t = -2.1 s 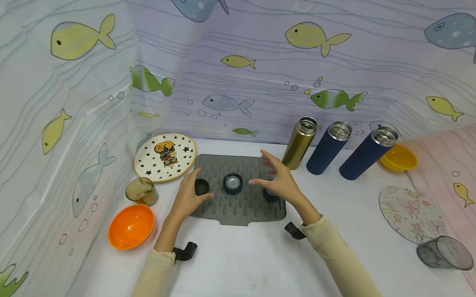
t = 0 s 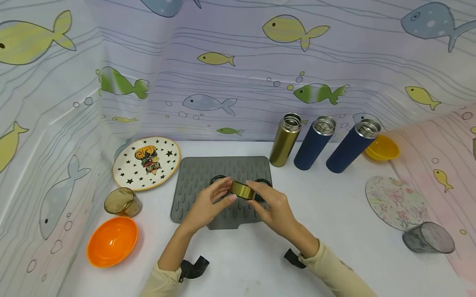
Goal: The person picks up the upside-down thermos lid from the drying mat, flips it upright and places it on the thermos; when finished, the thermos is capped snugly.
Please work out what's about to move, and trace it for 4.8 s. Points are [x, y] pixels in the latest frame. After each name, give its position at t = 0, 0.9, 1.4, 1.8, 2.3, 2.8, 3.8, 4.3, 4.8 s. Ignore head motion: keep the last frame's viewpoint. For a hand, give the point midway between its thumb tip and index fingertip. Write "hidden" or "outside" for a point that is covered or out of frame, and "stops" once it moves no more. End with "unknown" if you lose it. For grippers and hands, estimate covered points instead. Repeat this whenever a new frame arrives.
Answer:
gold thermos lid: [242, 191] [257, 152] [282, 135] [311, 148] [316, 156] [317, 154] [314, 155] stops
gold thermos: [285, 141] [285, 141] [297, 148] [305, 176] [305, 177] [306, 176] [302, 178] stops
left hand: [228, 188] [259, 152] [283, 134] [309, 147] [313, 151] [313, 149] [311, 150] stops
right hand: [242, 194] [284, 145] [293, 139] [299, 162] [299, 166] stops

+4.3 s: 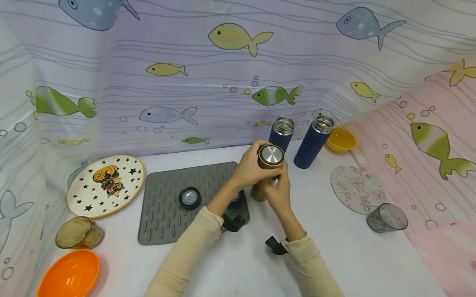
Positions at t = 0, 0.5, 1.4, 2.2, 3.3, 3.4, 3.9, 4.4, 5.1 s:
gold thermos lid: [271, 158] [271, 158] [268, 156] [252, 121] stops
navy lid with dark top: [190, 198] [190, 198] [190, 198] [189, 197] [222, 195] [227, 193] [226, 201] [227, 188] [256, 144]
gold thermos: [263, 181] [263, 183] [260, 182] [246, 144] stops
navy thermos: [280, 135] [280, 135] [280, 135] [280, 135] [280, 135] [280, 135] [280, 135] [280, 135] [279, 146]
left hand: [271, 155] [271, 155] [266, 156] [181, 192] [210, 198] [209, 197] [219, 203] [227, 190] [257, 145]
right hand: [260, 169] [261, 169] [259, 165] [247, 133] [220, 199] [224, 199] [228, 207] [247, 178] [275, 136]

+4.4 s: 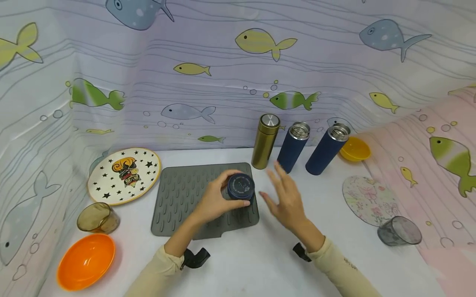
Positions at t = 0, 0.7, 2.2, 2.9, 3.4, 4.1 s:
navy lid with dark top: [241, 187] [274, 146] [296, 160] stops
navy thermos: [292, 148] [295, 149] [289, 183] stops
left hand: [242, 189] [274, 147] [295, 159] stops
right hand: [262, 178] [291, 140] [285, 171] stops

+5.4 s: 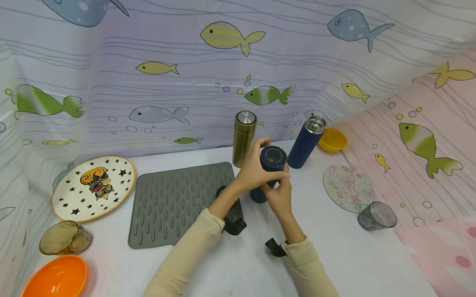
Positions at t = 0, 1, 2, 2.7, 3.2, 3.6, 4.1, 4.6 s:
navy lid with dark top: [273, 158] [270, 159] [279, 124] stops
navy lid with silver top: [222, 192] [222, 192] [225, 196] [228, 203] [232, 200] [229, 206] [235, 196] [251, 168]
navy thermos: [263, 186] [261, 182] [271, 146] stops
left hand: [273, 155] [276, 161] [225, 197] [232, 203] [229, 199] [238, 207] [239, 196] [252, 167]
right hand: [263, 170] [259, 168] [273, 140] [232, 201] [236, 204] [236, 213] [267, 182] [305, 136]

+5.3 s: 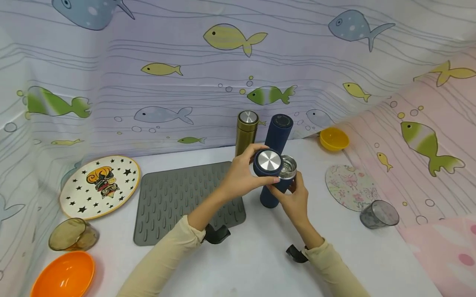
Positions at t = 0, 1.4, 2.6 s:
navy lid with silver top: [268, 163] [287, 163] hidden
left hand: [270, 164] [285, 160] unknown

